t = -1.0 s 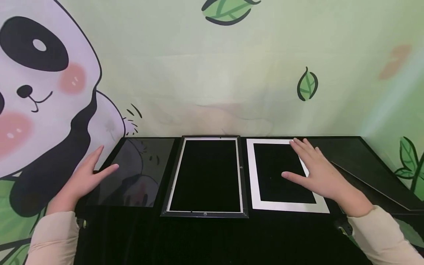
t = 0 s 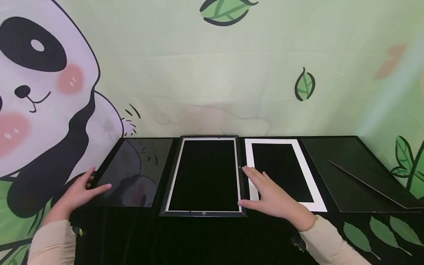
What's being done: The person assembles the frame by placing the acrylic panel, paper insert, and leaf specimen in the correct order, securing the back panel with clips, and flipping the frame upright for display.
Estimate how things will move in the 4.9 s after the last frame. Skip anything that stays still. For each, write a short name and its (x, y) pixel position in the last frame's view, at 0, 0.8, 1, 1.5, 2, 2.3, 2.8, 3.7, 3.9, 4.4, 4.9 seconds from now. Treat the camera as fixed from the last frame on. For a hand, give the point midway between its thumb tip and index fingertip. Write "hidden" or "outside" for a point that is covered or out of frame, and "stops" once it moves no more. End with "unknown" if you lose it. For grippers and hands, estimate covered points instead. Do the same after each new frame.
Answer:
left hand: (108, 172) (106, 180) (106, 183) (107, 188) (107, 188) (105, 188) (102, 188) (97, 187) stops
right hand: (236, 181) (233, 191) stops

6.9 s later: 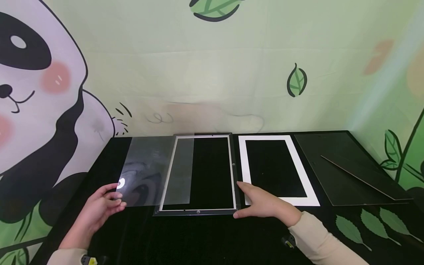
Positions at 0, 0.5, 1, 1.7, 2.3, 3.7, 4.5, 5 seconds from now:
clear acrylic panel: (156, 169) (168, 169) (177, 168) (188, 169) (194, 168) (199, 169) stops
left hand: (126, 186) (137, 187) (145, 188) (154, 187) (160, 186) (165, 185) stops

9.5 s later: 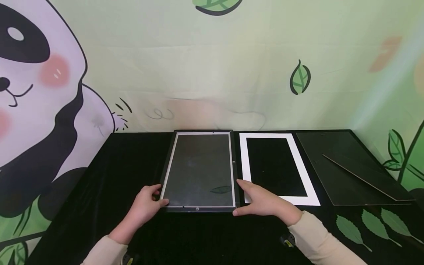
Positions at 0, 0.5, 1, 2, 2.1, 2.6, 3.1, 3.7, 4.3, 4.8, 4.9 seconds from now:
right hand: (229, 190) (230, 190) (230, 190) (273, 170) (279, 170) (295, 172) (299, 176) (298, 179) stops

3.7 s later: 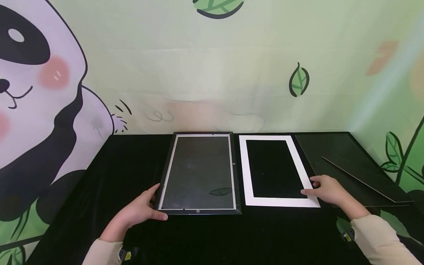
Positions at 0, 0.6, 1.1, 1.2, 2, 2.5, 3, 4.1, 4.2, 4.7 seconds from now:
white paper mat insert: (276, 169) (275, 169) (275, 169) (276, 169) (279, 169) (280, 168) (283, 166) (256, 156) (252, 156) (233, 159)
right hand: (297, 181) (299, 182) (299, 182) (300, 182) (302, 181) (303, 179) (306, 178) (282, 170) (279, 170) (262, 171)

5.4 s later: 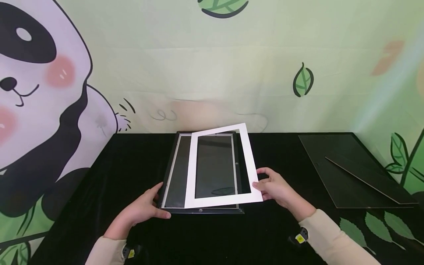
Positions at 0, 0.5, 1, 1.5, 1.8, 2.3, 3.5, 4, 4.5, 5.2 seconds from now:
white paper mat insert: (219, 164) (214, 167) (210, 166) (206, 166) (204, 167) (202, 168) stops
right hand: (249, 174) (242, 174) (237, 175) (232, 176) (230, 177) (228, 178) (229, 180) stops

